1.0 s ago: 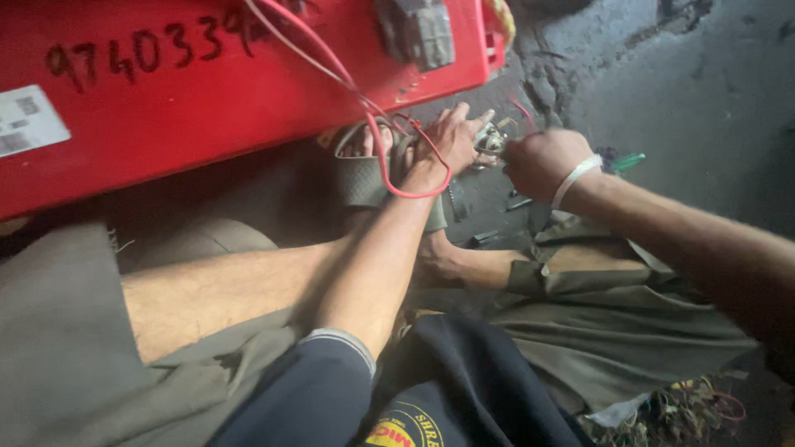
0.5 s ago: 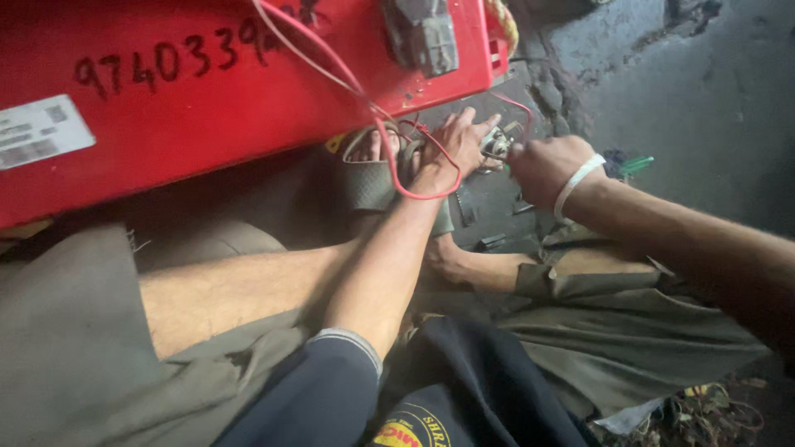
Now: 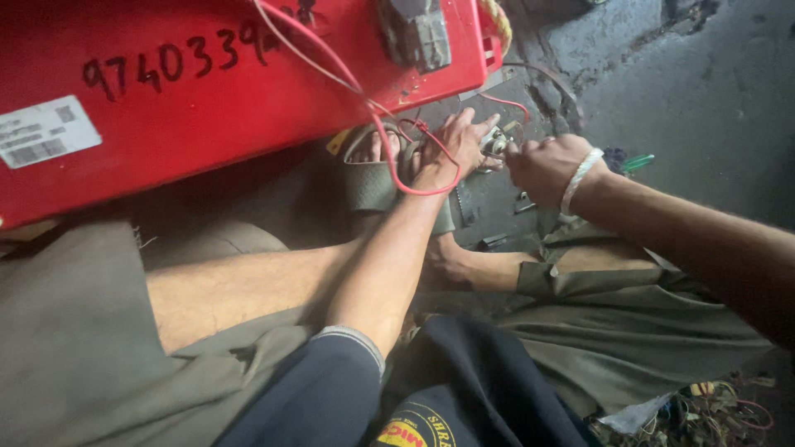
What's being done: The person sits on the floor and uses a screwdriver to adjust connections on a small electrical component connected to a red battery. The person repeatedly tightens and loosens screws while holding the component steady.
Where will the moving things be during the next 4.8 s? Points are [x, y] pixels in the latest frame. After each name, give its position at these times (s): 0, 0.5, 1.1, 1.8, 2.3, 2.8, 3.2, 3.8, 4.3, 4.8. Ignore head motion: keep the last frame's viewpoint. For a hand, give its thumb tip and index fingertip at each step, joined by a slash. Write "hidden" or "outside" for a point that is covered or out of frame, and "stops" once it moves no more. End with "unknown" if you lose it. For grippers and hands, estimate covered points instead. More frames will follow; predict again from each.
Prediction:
green-handled screwdriver with steel shaft: hidden hidden [546, 133] [669, 151] [669, 151] [669, 151] [669, 151] [669, 151] [669, 151] hidden
black test wire: [554, 78] [551, 87] [604, 115] [591, 128] stops
left hand: [494, 168]/[498, 114] [494, 169]/[495, 114] [496, 171]/[497, 114] [490, 168]/[494, 114] [490, 167]/[495, 114] [489, 169]/[496, 114] [488, 167]/[494, 114] [489, 166]/[495, 113] [487, 166]/[492, 111] [474, 168]/[487, 133]
right hand: [523, 171]/[524, 160] [513, 169]/[520, 159] [651, 91]/[635, 88] [522, 147]/[524, 132] [520, 142]/[533, 141] [517, 140]/[528, 141] [516, 143]/[528, 144] [512, 141]/[525, 141] [521, 139]/[534, 137] [505, 146]/[495, 127]

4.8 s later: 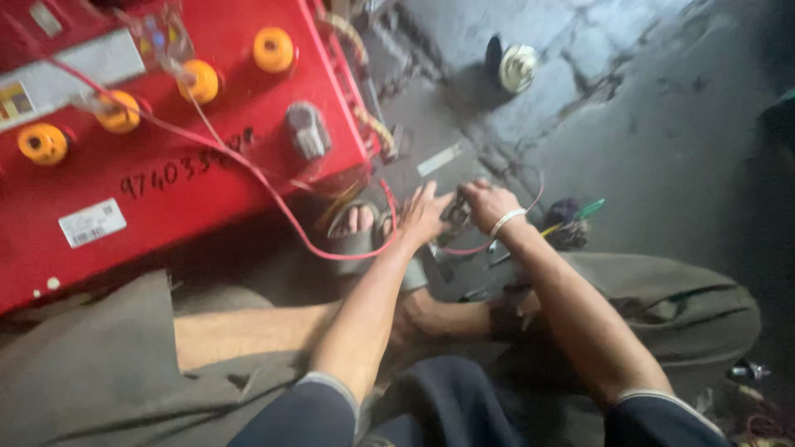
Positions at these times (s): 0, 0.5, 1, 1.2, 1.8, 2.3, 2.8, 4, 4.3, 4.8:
small round metal horn: [455, 214] [451, 221] [451, 222] [455, 216] [431, 127] [378, 107] [351, 79] hidden hidden hidden
green-handled screwdriver with steel shaft: hidden hidden hidden [490, 209] [473, 230] stops
black test wire: [539, 178] [526, 169] [531, 170] [541, 182] [535, 191] [530, 199] [530, 199] hidden hidden hidden
small steel wrench: [492, 244] [492, 244] [492, 244] [492, 244] [492, 244] [492, 244] [492, 244] [504, 177] [507, 157] [537, 151]
dark rectangular block: hidden [398, 144] [398, 144] [398, 144] hidden hidden [395, 147] [384, 166] [414, 122] [397, 104]
small black metal piece: [475, 294] [475, 294] [475, 294] [475, 294] [475, 294] [440, 295] [462, 184] hidden hidden hidden
left hand: [451, 226]/[457, 196] [446, 237]/[454, 205] [448, 236]/[458, 205] [448, 234]/[460, 204] [430, 134]/[409, 117] [357, 118]/[349, 110] [406, 147]/[410, 141] [404, 164]/[405, 159] [433, 128]/[438, 119] [409, 107]/[418, 97]
right hand: [475, 205]/[463, 191] [470, 216]/[469, 207] [472, 215]/[475, 208] [500, 209]/[506, 212] [504, 193]/[524, 160] [454, 303]/[441, 294] [449, 199]/[454, 199] [498, 184]/[496, 189] [482, 132]/[481, 140] [518, 124]/[516, 122]

